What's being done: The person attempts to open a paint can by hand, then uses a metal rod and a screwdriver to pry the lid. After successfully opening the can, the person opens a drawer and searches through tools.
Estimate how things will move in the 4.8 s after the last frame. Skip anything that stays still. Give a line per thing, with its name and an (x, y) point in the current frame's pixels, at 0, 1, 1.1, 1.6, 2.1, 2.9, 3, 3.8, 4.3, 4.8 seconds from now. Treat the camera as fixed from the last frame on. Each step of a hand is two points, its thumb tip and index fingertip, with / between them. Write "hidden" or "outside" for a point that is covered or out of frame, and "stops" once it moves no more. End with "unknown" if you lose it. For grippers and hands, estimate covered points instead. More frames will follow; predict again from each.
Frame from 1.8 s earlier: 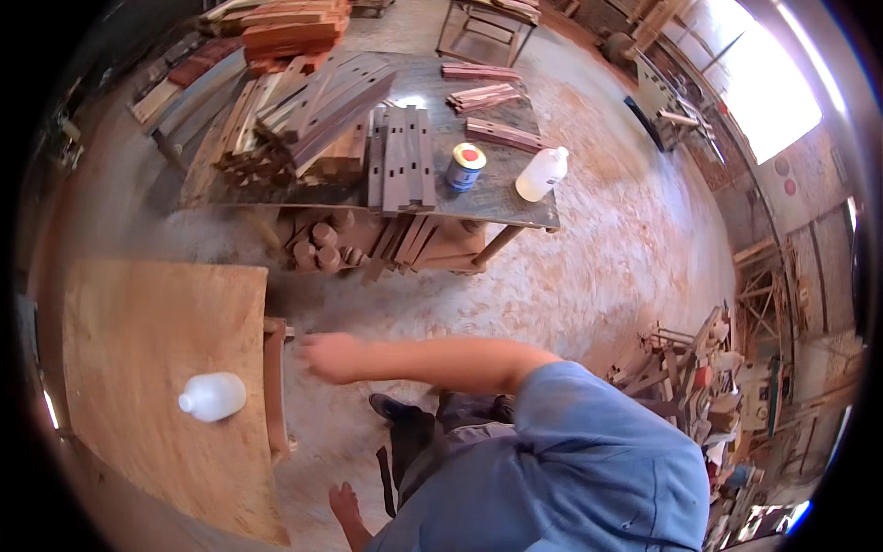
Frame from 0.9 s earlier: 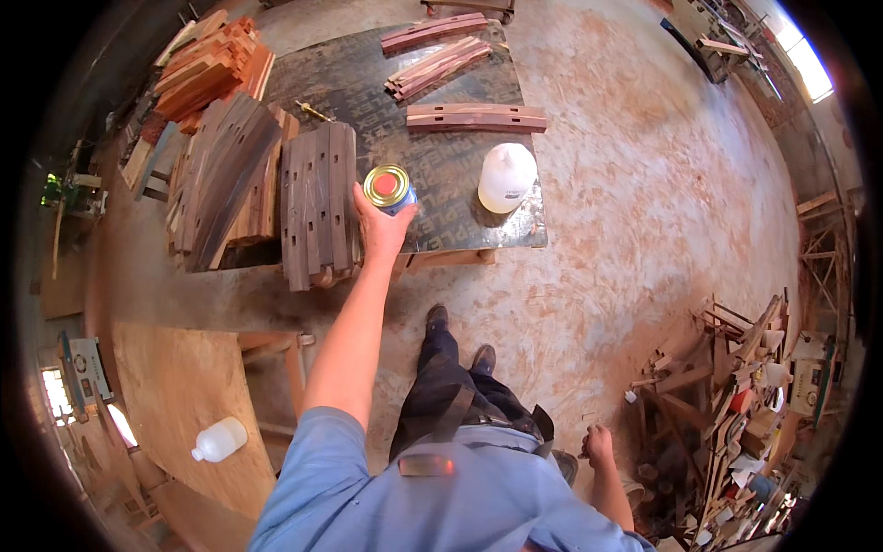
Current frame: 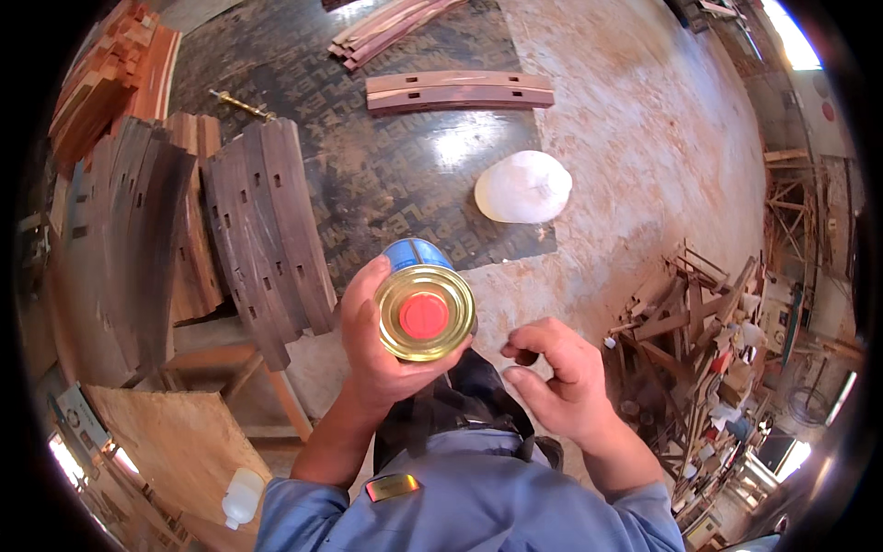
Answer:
blue metal can with gold top: (421, 297) (433, 265) (428, 265) (433, 266) (465, 338) (496, 371) (500, 375) (506, 388) (479, 380) (461, 363)
red plastic cap: (424, 315) hidden hidden hidden hidden (505, 369) (508, 371) (519, 380) hidden hidden
left hand: (460, 335)/(381, 270) (450, 281)/(410, 237) (449, 285)/(406, 229) (463, 285)/(426, 227) (481, 342)/(460, 294) (496, 367)/(487, 329) (499, 367)/(491, 333) (505, 367)/(504, 347) (493, 356)/(487, 337) (483, 342)/(466, 313)
right hand: (503, 368)/(507, 340) (439, 276)/(447, 257) (438, 280)/(442, 258) (445, 272)/(451, 257) (477, 324)/(485, 312) (495, 351)/(498, 338) (500, 348)/(501, 337) (507, 362)/(511, 348) (491, 358)/(492, 347) (485, 344)/(485, 336)

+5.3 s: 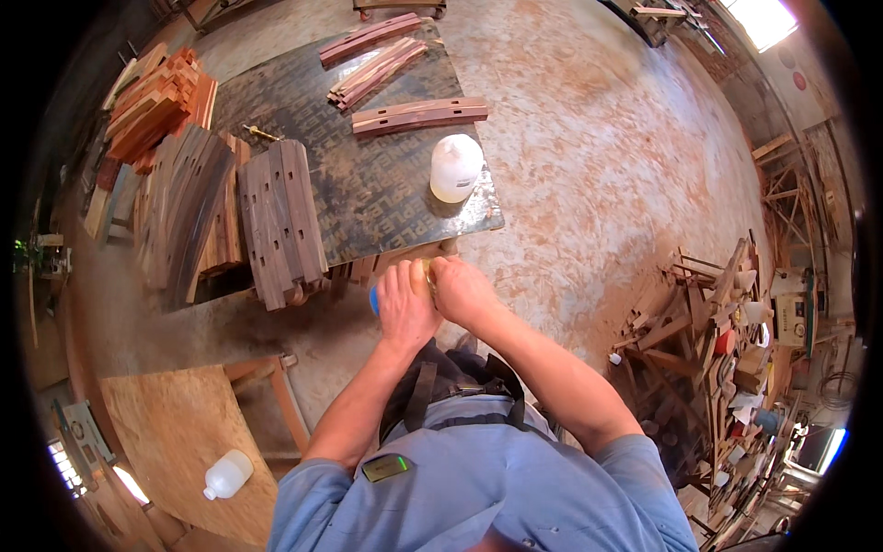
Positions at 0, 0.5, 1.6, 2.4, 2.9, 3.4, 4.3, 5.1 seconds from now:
blue metal can with gold top: (408, 288) (412, 288) (422, 309) (425, 302) (413, 285) (402, 269) (394, 226) (396, 213)
red plastic cap: hidden (439, 282) (432, 307) (439, 301) (431, 284) (427, 271) (403, 222) hidden
left hand: (437, 294)/(419, 261) (438, 304)/(425, 264) (429, 330)/(425, 275) (435, 322)/(427, 270) (428, 300)/(412, 261) (419, 282)/(405, 244) (410, 248)/(390, 203) (399, 224)/(382, 191)
right hand: (438, 283)/(438, 278) (441, 282)/(446, 292) (445, 309)/(442, 301) (442, 301)/(452, 301) (434, 280)/(441, 292) (429, 265)/(427, 261) (404, 217)/(404, 217) (387, 219)/(396, 220)

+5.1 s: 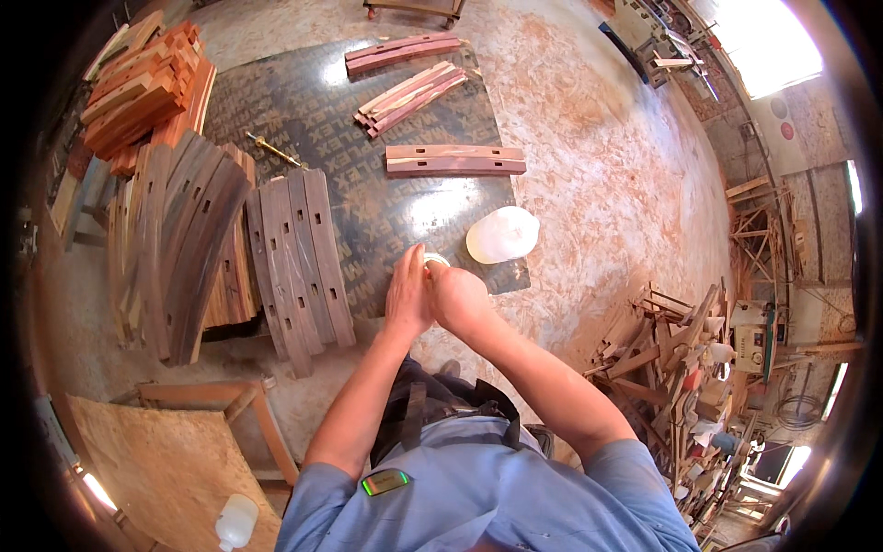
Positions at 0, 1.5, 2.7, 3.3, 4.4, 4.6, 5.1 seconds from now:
blue metal can with gold top: (432, 270) (429, 281) (426, 273) (429, 270) (425, 269) (422, 274) (413, 277)
left hand: (433, 281)/(419, 246) (445, 297)/(418, 251) (441, 296)/(417, 249) (449, 295)/(422, 250) (440, 297)/(416, 249) stops
right hand: (427, 280)/(434, 281) (426, 257)/(435, 271) (417, 277)/(427, 291) (420, 272)/(434, 291) (423, 281)/(432, 295) (427, 263)/(429, 287) (407, 274)/(414, 292)

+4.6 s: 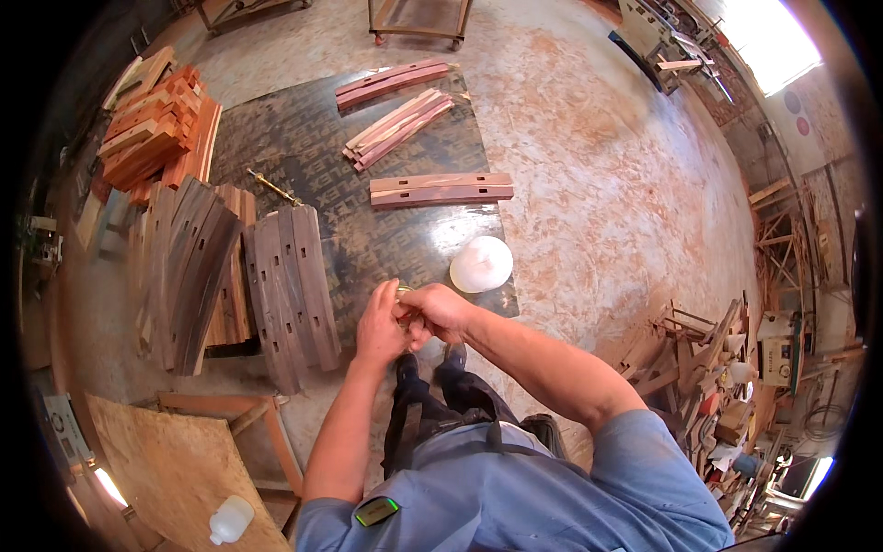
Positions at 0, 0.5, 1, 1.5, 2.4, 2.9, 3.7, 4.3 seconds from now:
left hand: (417, 322)/(392, 280) (415, 326)/(384, 282) (417, 326)/(396, 284) (417, 331)/(396, 292) (424, 331)/(402, 285) (429, 330)/(402, 284) (423, 315)/(412, 288) (421, 317)/(415, 289)
right hand: (399, 294)/(402, 318) (383, 305)/(391, 322) (383, 306)/(396, 320) (383, 293)/(395, 309) (400, 287)/(407, 308) (403, 274)/(409, 305) (400, 300)/(402, 311) (390, 299)/(416, 300)

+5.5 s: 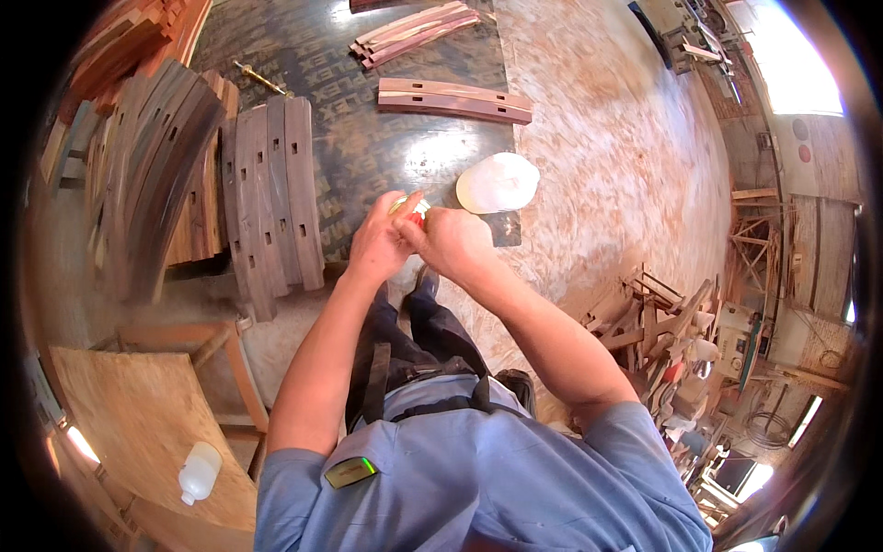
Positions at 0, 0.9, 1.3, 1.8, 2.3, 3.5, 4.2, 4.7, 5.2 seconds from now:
blue metal can with gold top: (411, 215) (415, 226) (408, 221) (397, 219) (378, 206) (603, 352) (708, 311) (744, 258) (753, 233)
red plastic cap: (415, 219) (461, 235) (450, 225) (441, 219) (441, 219) hidden hidden hidden hidden
left hand: (414, 233)/(419, 196) (424, 235)/(412, 194) (395, 236)/(395, 216) (374, 217)/(377, 203) (372, 224)/(365, 174) (599, 363)/(628, 329) (701, 327)/(725, 295) (743, 267)/(754, 257) (758, 236)/(758, 232)
right hand: (408, 227)/(433, 231) (457, 238)/(463, 237) (443, 229)/(449, 236) (424, 256)/(436, 248) (474, 331)/(477, 328) (573, 379)/(604, 344) (696, 318)/(705, 308) (733, 261)/(739, 256) (746, 234)/(748, 235)

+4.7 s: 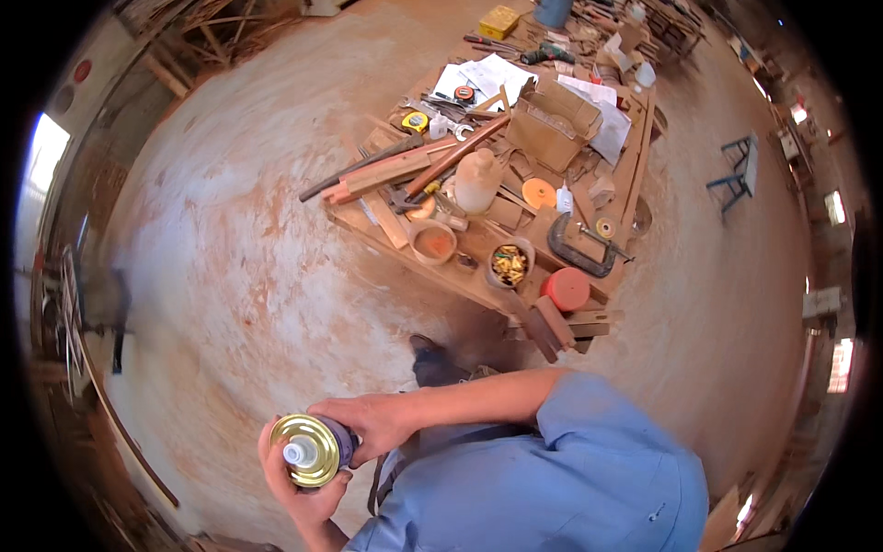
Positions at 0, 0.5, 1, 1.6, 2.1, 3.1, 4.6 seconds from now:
blue metal can with gold top: (315, 448) (187, 294) (175, 184) (219, 97) (255, 60) (419, 9) (450, 38)
left hand: (353, 477)/(278, 436) (185, 317)/(169, 266) (165, 203)/(176, 164) (210, 113)/(222, 85) (248, 71)/(261, 51) (405, 15)/(426, 6) (436, 43)/(459, 35)
right hand: (355, 467)/(305, 419) (211, 323)/(197, 277) (180, 211)/(188, 180) (228, 127)/(251, 121) (298, 105)/(306, 110) (457, 81)/(464, 86) (470, 79)/(475, 79)

